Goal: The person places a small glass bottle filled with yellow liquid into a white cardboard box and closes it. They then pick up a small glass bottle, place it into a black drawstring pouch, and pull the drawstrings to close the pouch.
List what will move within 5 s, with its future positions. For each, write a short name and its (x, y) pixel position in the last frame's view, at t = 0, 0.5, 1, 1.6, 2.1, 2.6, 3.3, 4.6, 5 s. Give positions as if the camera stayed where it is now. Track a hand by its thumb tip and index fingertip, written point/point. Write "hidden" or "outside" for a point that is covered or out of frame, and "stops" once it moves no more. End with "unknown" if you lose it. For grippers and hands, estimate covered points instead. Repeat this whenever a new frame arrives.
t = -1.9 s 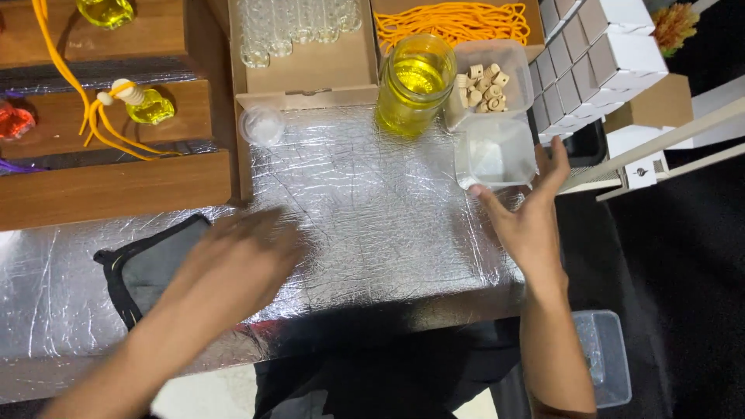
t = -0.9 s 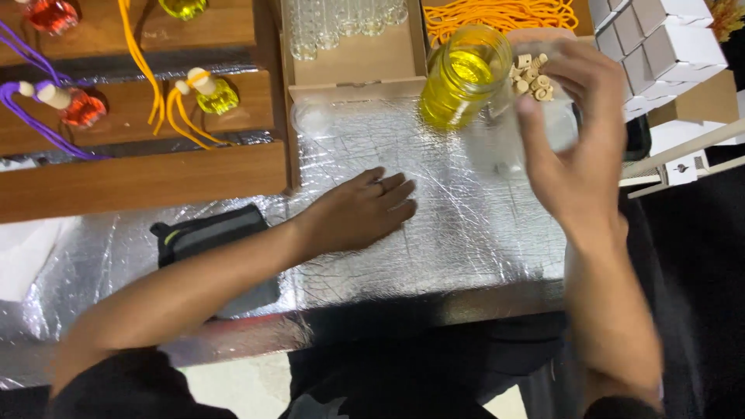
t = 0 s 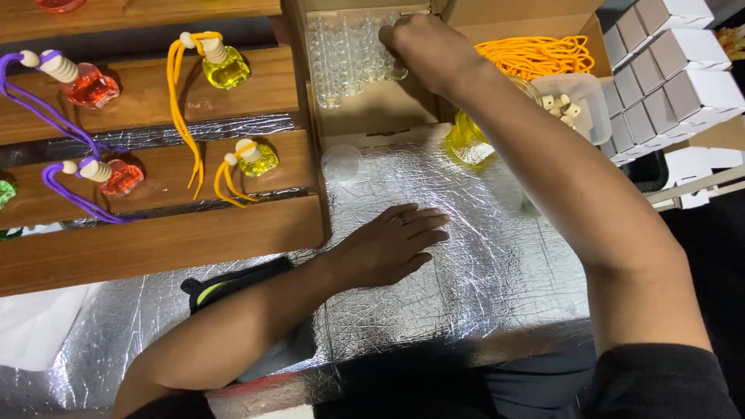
black cloth pouch with yellow-green lining: (250, 317) (250, 317) (250, 317) (253, 315) (334, 293) (439, 245) (429, 216) (436, 228) (436, 226)
small empty clear glass bottle: (397, 68) (396, 67) (401, 74) (477, 165) (502, 248) (549, 211) (447, 191) (432, 197) (430, 196)
left hand: (430, 257)/(446, 237) (430, 257)/(447, 237) (424, 240)/(440, 233) (307, 327)/(277, 316) (382, 310)/(377, 306) (460, 271)/(473, 239) (405, 201)/(415, 175) (408, 213)/(418, 195) (409, 207)/(418, 197)
right hand: (407, 58)/(404, 59) (405, 63)/(401, 62) (423, 55)/(406, 56) (495, 155)/(477, 150) (519, 245)/(506, 223) (568, 206)/(552, 194) (454, 178)/(437, 178) (441, 200)/(433, 179) (442, 201)/(431, 185)

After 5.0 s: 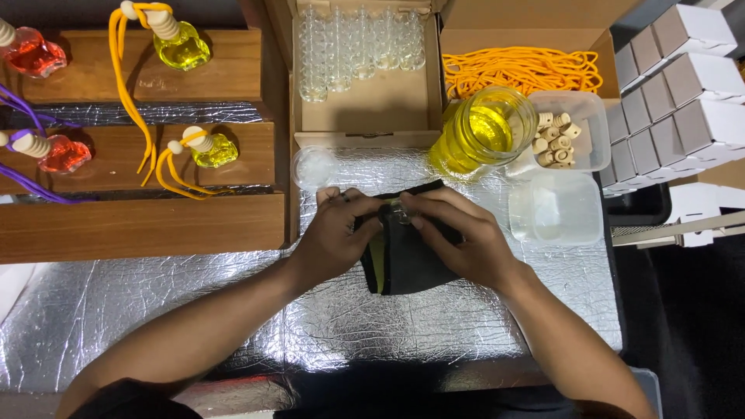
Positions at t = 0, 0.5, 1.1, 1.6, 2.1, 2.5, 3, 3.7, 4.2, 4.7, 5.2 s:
small empty clear glass bottle: (399, 212) (391, 226) (389, 227) (392, 226) (389, 225) (388, 226) (386, 230) (386, 224) (384, 224) (386, 220) (389, 218)
right hand: (411, 219)/(399, 200) (408, 225)/(394, 210) (400, 228)/(384, 209) (398, 232)/(392, 216) (399, 226)/(388, 216) (402, 224)/(390, 212) (397, 227)/(391, 215) (399, 223)/(391, 224) (396, 230)/(388, 212) (400, 227)/(395, 211) (404, 221)/(392, 210)

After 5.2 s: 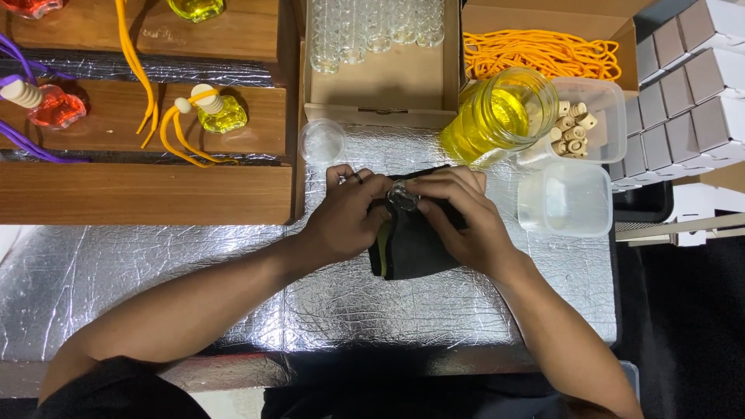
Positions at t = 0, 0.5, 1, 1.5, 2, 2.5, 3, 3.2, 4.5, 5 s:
small empty clear glass bottle: (403, 197) (404, 197) (406, 200) (411, 198) (416, 197) (441, 195) (428, 248) (417, 249) (415, 209) (418, 215)
left hand: (390, 206)/(393, 200) (391, 203)/(399, 195) (388, 199)/(398, 195) (389, 198)/(399, 195) (391, 204)/(401, 197) (393, 208)/(412, 188) (385, 218)/(423, 174) (393, 220)/(416, 182) (390, 210)/(396, 212) (397, 213)/(395, 210)
right hand: (418, 201)/(407, 188) (417, 203)/(413, 197) (418, 203)/(415, 189) (426, 203)/(413, 182) (422, 203)/(425, 182) (455, 188)/(455, 187) (435, 246)/(437, 246) (437, 257)/(430, 244) (427, 216)/(421, 178) (429, 211)/(424, 196)

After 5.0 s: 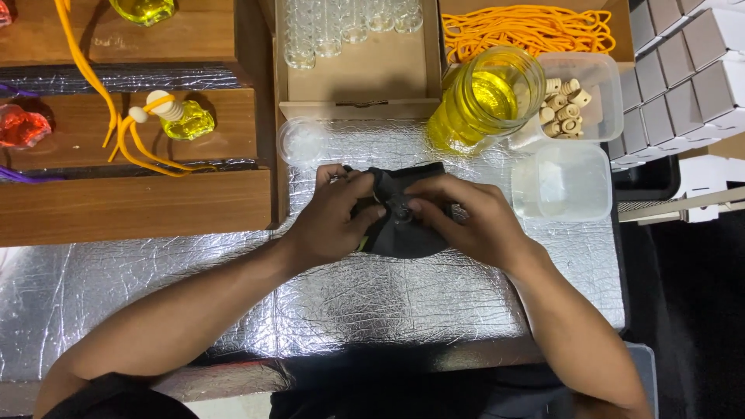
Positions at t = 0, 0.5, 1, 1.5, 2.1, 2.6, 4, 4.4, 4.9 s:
small empty clear glass bottle: (402, 211) (404, 211) (397, 211) (392, 204) (392, 203) (393, 203) (391, 204) (392, 203) (388, 196)
left hand: (383, 209)/(382, 206) (404, 240)/(386, 211) (398, 223)/(394, 215) (392, 214)/(394, 196) (389, 212)/(391, 194) (389, 212)/(394, 194) (389, 216)/(399, 190) (387, 211)/(395, 190) (389, 209)/(381, 194)

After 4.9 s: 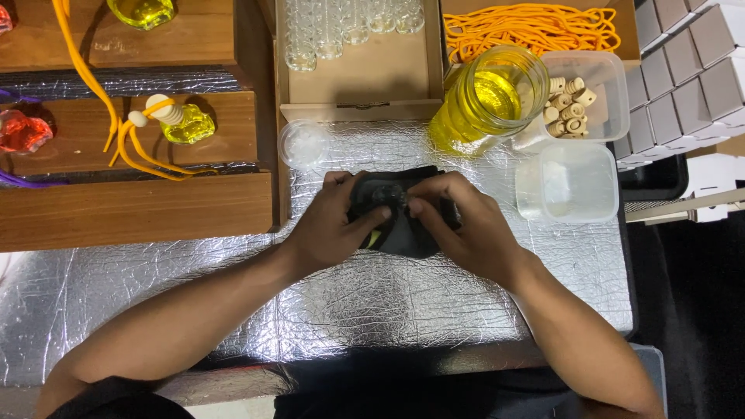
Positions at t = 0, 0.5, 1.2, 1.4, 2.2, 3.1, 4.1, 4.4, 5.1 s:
left hand: (392, 212)/(383, 197) (391, 216)/(385, 186) (384, 207)/(385, 192) (376, 203)/(392, 183) (385, 210)/(387, 185) (383, 205)/(390, 190) (392, 213)/(391, 201) (392, 213)/(395, 193) (386, 209)/(389, 195)
right hand: (418, 206)/(415, 192) (408, 212)/(409, 196) (406, 215)/(405, 209) (402, 219)/(401, 211) (419, 209)/(414, 204) (419, 203)/(414, 204) (412, 218)/(412, 220) (414, 215)/(413, 217) (413, 216)/(412, 214)

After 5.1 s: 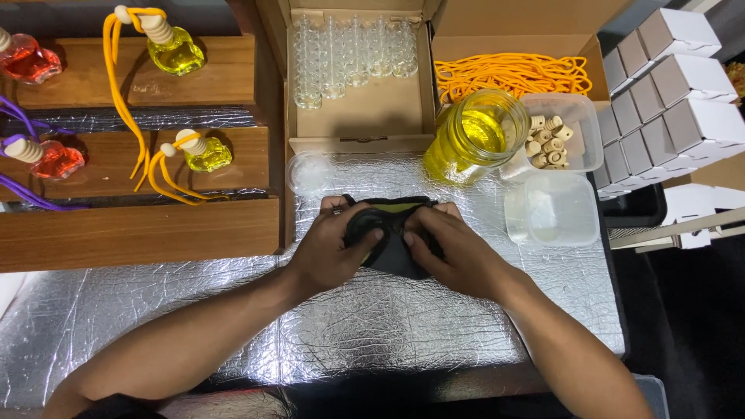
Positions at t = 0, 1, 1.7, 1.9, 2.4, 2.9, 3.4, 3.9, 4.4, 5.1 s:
left hand: (383, 233)/(386, 221) (379, 232)/(391, 211) (391, 247)/(394, 217) (376, 229)/(389, 208) (390, 243)/(389, 215) (385, 234)/(393, 211) (387, 235)/(387, 236) (391, 243)/(392, 231) (389, 239)/(397, 226) (388, 240)/(397, 223)

